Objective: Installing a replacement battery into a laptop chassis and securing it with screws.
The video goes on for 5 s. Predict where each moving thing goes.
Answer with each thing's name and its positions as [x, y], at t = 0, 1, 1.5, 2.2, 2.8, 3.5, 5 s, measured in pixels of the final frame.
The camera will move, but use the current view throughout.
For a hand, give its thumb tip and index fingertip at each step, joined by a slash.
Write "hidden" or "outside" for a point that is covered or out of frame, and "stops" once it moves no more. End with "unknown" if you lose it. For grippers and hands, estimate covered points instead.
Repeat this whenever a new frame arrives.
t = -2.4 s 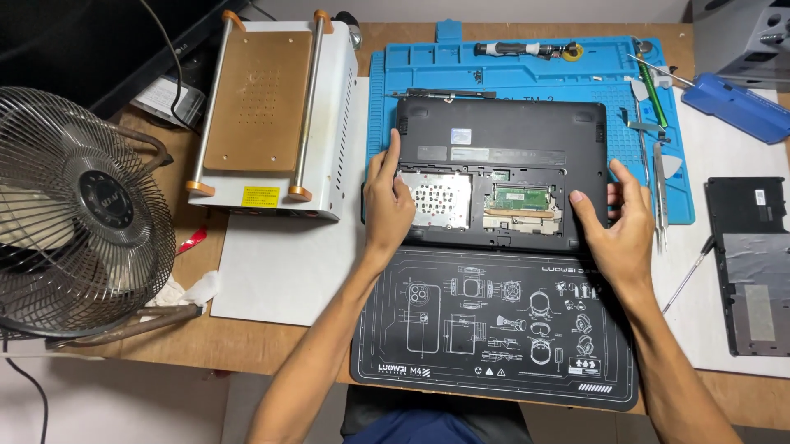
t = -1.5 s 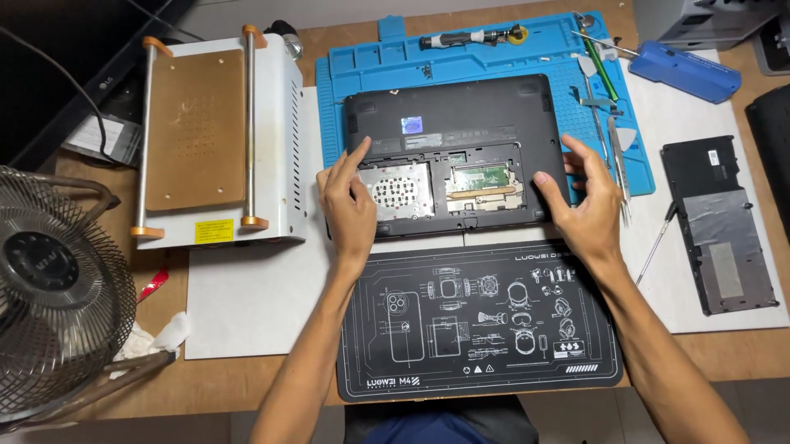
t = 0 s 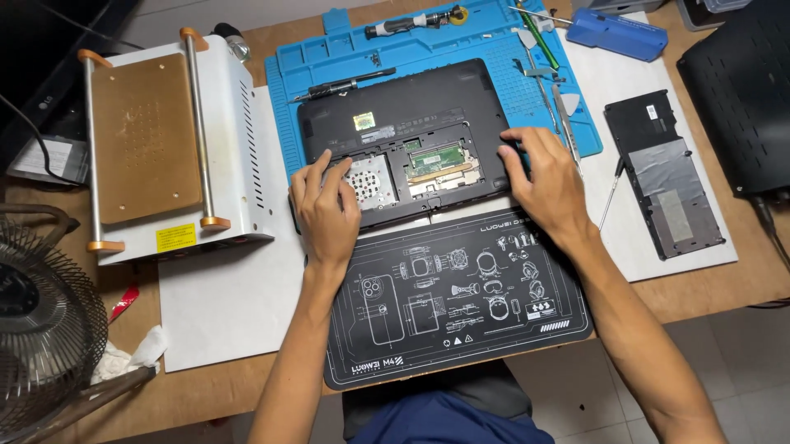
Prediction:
black screwdriver with blue cap: [612, 190] [618, 176] [596, 140] [467, 33] outside [402, 13] [373, 30]
left hand: [337, 178]/[349, 163] [333, 181]/[345, 164] [333, 182]/[344, 165] [336, 183]/[347, 163] [336, 180]/[346, 164] [326, 96]/[344, 91] [325, 97]/[329, 99]
right hand: [502, 148]/[501, 138] [621, 187]/[629, 178] [612, 151]/[612, 147] [466, 63]/[466, 41] [442, 19]/[452, 5] [410, 13]/[411, 8] [391, 16]/[396, 3]

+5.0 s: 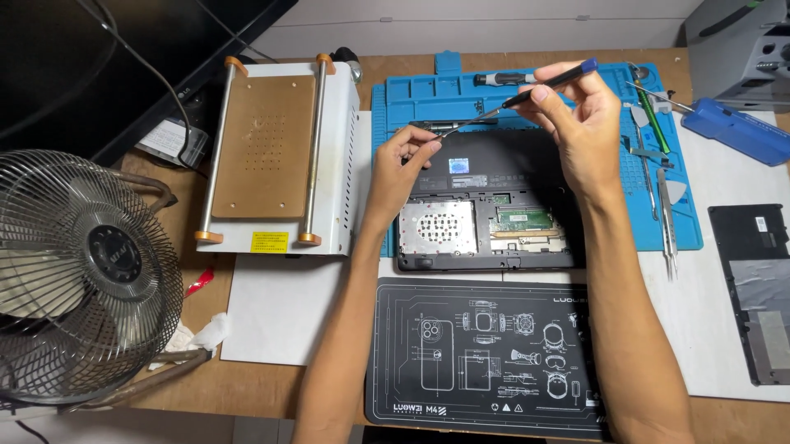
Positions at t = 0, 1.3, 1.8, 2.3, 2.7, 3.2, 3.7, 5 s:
black screwdriver with blue cap: [516, 100] [659, 63] [657, 67] [652, 77] [644, 72] [642, 73] [640, 78] [638, 77]
right hand: [534, 88]/[538, 76] [696, 40]/outside [681, 55]/[741, 11] [667, 43]/[723, 34] [663, 47]/[710, 20] [673, 45]/[702, 26] [658, 45]/[705, 30] [666, 47]/[699, 32]

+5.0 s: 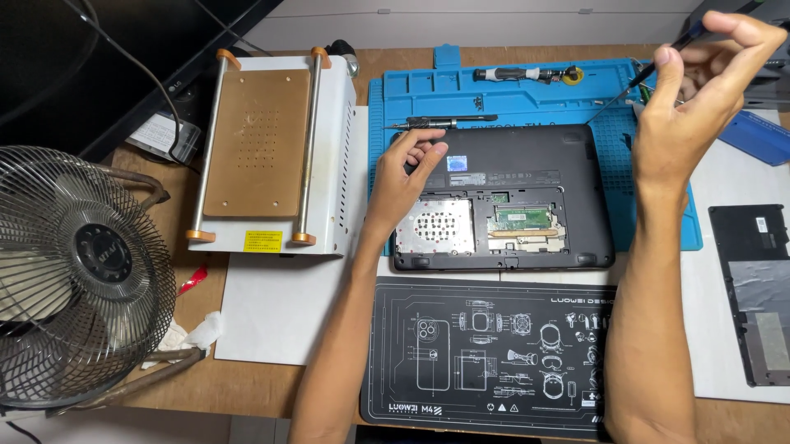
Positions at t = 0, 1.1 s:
black screwdriver with blue cap: [643, 75] [522, 90]
right hand: [673, 43]/[709, 29] [524, 91]/[531, 79]

